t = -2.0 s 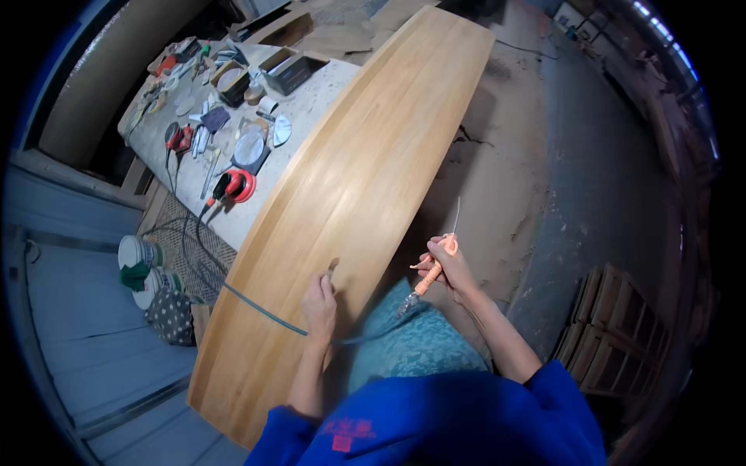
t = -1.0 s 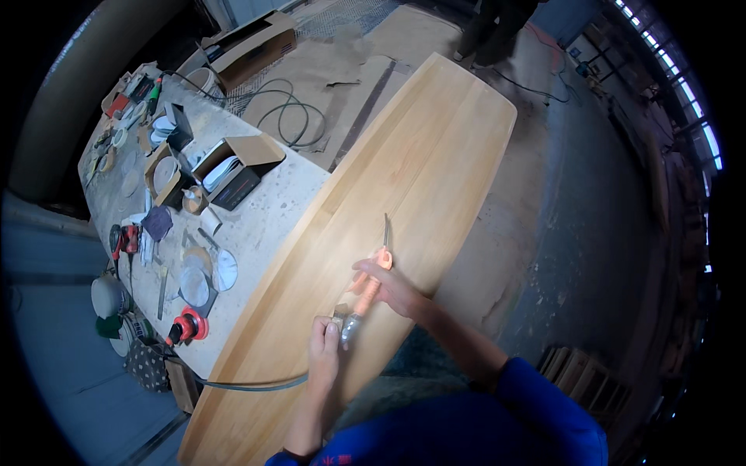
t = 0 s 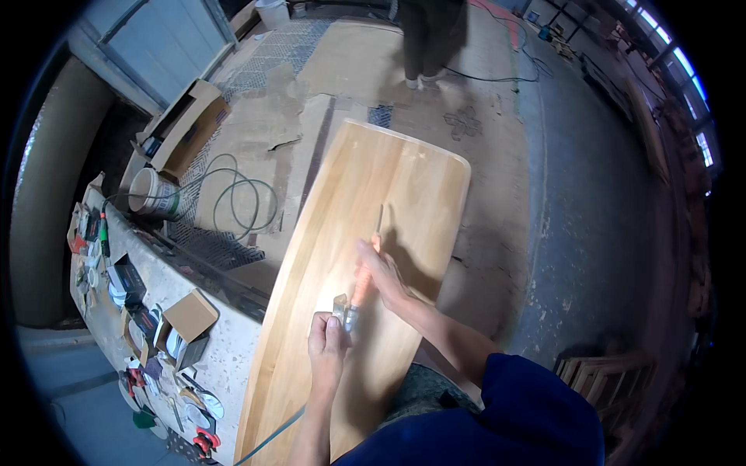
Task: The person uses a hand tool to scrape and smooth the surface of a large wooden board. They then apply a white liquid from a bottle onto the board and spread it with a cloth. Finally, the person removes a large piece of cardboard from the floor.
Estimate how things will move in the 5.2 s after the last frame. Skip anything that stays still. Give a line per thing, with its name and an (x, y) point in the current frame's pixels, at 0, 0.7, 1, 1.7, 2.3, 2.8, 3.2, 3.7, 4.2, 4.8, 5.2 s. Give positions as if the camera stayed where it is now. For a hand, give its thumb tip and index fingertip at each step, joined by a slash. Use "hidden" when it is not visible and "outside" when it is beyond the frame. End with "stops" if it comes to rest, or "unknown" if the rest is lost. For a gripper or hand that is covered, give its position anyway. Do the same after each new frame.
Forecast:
orange air blow gun with hose: (365, 275) (233, 421) (179, 434) (165, 411) (193, 457) stops
small metal scraper blade: (339, 308) (231, 465) (165, 457) (189, 402) (197, 408) (197, 408) hidden hidden hidden hidden hidden
small white glue bottle: (166, 352) (166, 352) (166, 352) (166, 352) (166, 351) (232, 373) (227, 364) hidden hidden hidden hidden
folded white sandpaper piece: (153, 384) (153, 384) (153, 384) (153, 384) (153, 384) (154, 377) (184, 431) outside outside hidden hidden
left hand: (332, 317)/(339, 326) outside (162, 462)/(166, 461) (178, 407)/(182, 406) (179, 373)/(178, 369) (163, 380)/(157, 380) (197, 432)/(186, 429) outside outside outside outside
right hand: (361, 242)/(359, 261) (233, 407)/(237, 400) (184, 415)/(184, 410) (190, 372)/(193, 376) (166, 353)/(163, 342) (235, 377)/(229, 368) (228, 367)/(225, 360) (260, 422)/(245, 411) outside outside outside

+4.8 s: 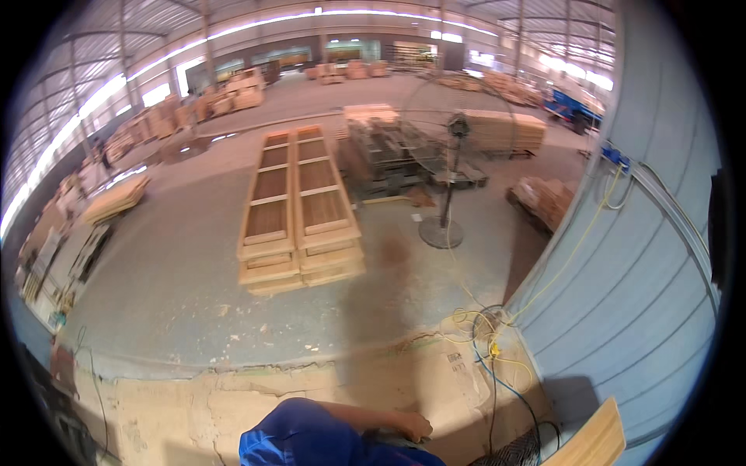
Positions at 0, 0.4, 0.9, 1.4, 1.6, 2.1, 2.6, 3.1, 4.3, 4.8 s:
folded white sandpaper piece: hidden hidden hidden outside outside (571, 455) outside outside outside outside
left hand: (414, 439)/(417, 435) (401, 443)/(400, 435) (395, 460)/(405, 452) outside outside (567, 453)/(574, 456) outside outside outside outside
right hand: (492, 435)/(500, 433) (499, 415)/(504, 411) (515, 437)/(517, 433) outside outside outside outside outside outside outside

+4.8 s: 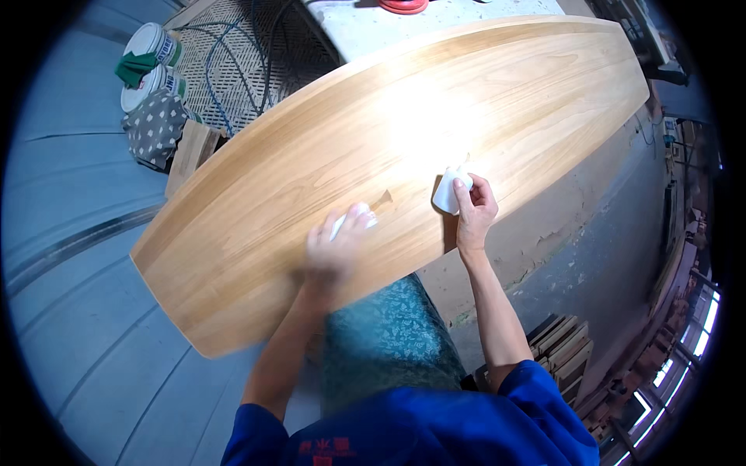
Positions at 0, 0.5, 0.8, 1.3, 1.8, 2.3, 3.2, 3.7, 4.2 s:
folded white sandpaper piece: (353, 221) (333, 238) (342, 232) (332, 242) (328, 236) (332, 225) (366, 201) (328, 225) (377, 196)
left hand: (354, 237)/(363, 216) (348, 265)/(350, 235) (334, 249)/(355, 227) (334, 259)/(349, 239) (327, 253)/(340, 234) (335, 242)/(351, 217) (356, 226)/(375, 202) (326, 246)/(340, 223) (361, 222)/(380, 198)

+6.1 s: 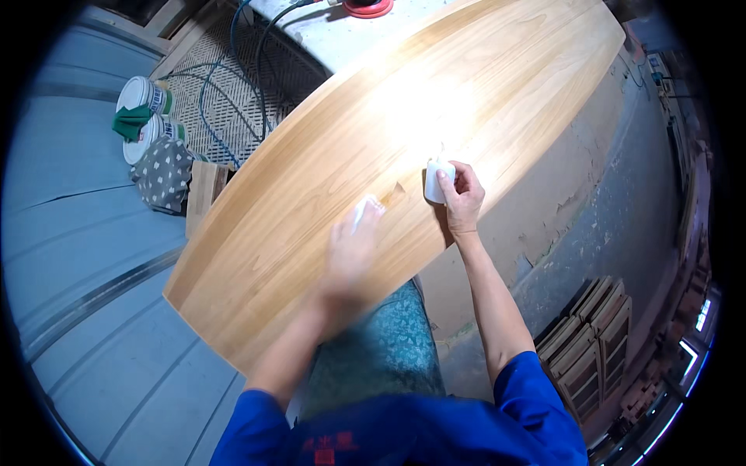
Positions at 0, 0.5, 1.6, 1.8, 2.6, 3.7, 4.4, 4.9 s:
small white glue bottle: (438, 182) (442, 181) (439, 184) (439, 180) (439, 184) (408, 234) (415, 229) (437, 200)
folded white sandpaper piece: (367, 211) (361, 210) (347, 251) (389, 204) (361, 234) (348, 242) (353, 235) (396, 194)
left hand: (370, 238)/(378, 211) (360, 234)/(373, 208) (356, 261)/(372, 239) (379, 228)/(396, 209) (364, 228)/(362, 226) (344, 241)/(342, 242) (358, 230)/(355, 227) (391, 199)/(387, 199)
right hand: (440, 172)/(445, 166) (441, 170)/(446, 166) (440, 171)/(446, 167) (439, 169)/(445, 165) (439, 172)/(446, 167) (409, 225)/(413, 220) (415, 216)/(419, 212) (438, 194)/(445, 187)

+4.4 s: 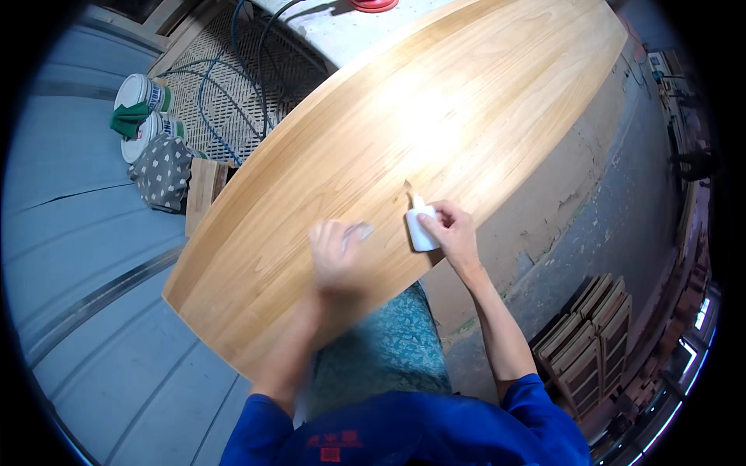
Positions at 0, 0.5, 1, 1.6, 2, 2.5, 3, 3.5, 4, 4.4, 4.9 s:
small white glue bottle: (423, 227) (445, 197) (420, 187) hidden hidden hidden (562, 439) (579, 414) (578, 387) (606, 328) (659, 179)
folded white sandpaper piece: (360, 233) (404, 191) (346, 242) hidden hidden hidden (564, 420) (578, 399) hidden hidden hidden
left hand: (365, 228)/(362, 225) (398, 196)/(394, 196) (358, 230)/(353, 227) (590, 328)/(589, 320) (573, 383)/(570, 377) (541, 430)/(537, 423) (559, 426)/(555, 421) (576, 403)/(573, 402) (563, 368)/(559, 361) (601, 217)/(603, 196) (656, 181)/(662, 127)
right hand: (423, 213)/(427, 210) (446, 191)/(452, 184) (417, 181)/(424, 173) (626, 319)/(620, 307) (593, 337)/(596, 333) (556, 399)/(555, 398) (571, 431)/(572, 433) (587, 405)/(589, 402) (578, 387)/(581, 383) (608, 327)/(608, 323) (655, 187)/(657, 170)

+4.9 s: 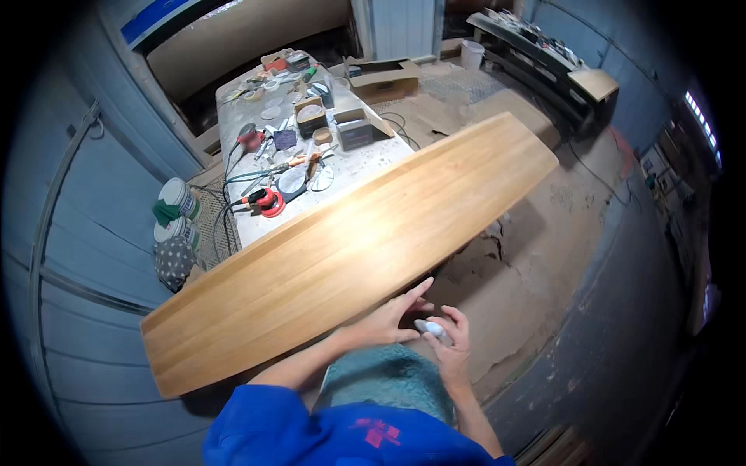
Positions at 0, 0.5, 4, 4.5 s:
small white glue bottle: (436, 332) (335, 177) hidden hidden
left hand: (415, 334)/(425, 280) (338, 183)/(336, 177) unknown
right hand: (424, 340)/(431, 324) (439, 339)/(446, 332) unknown

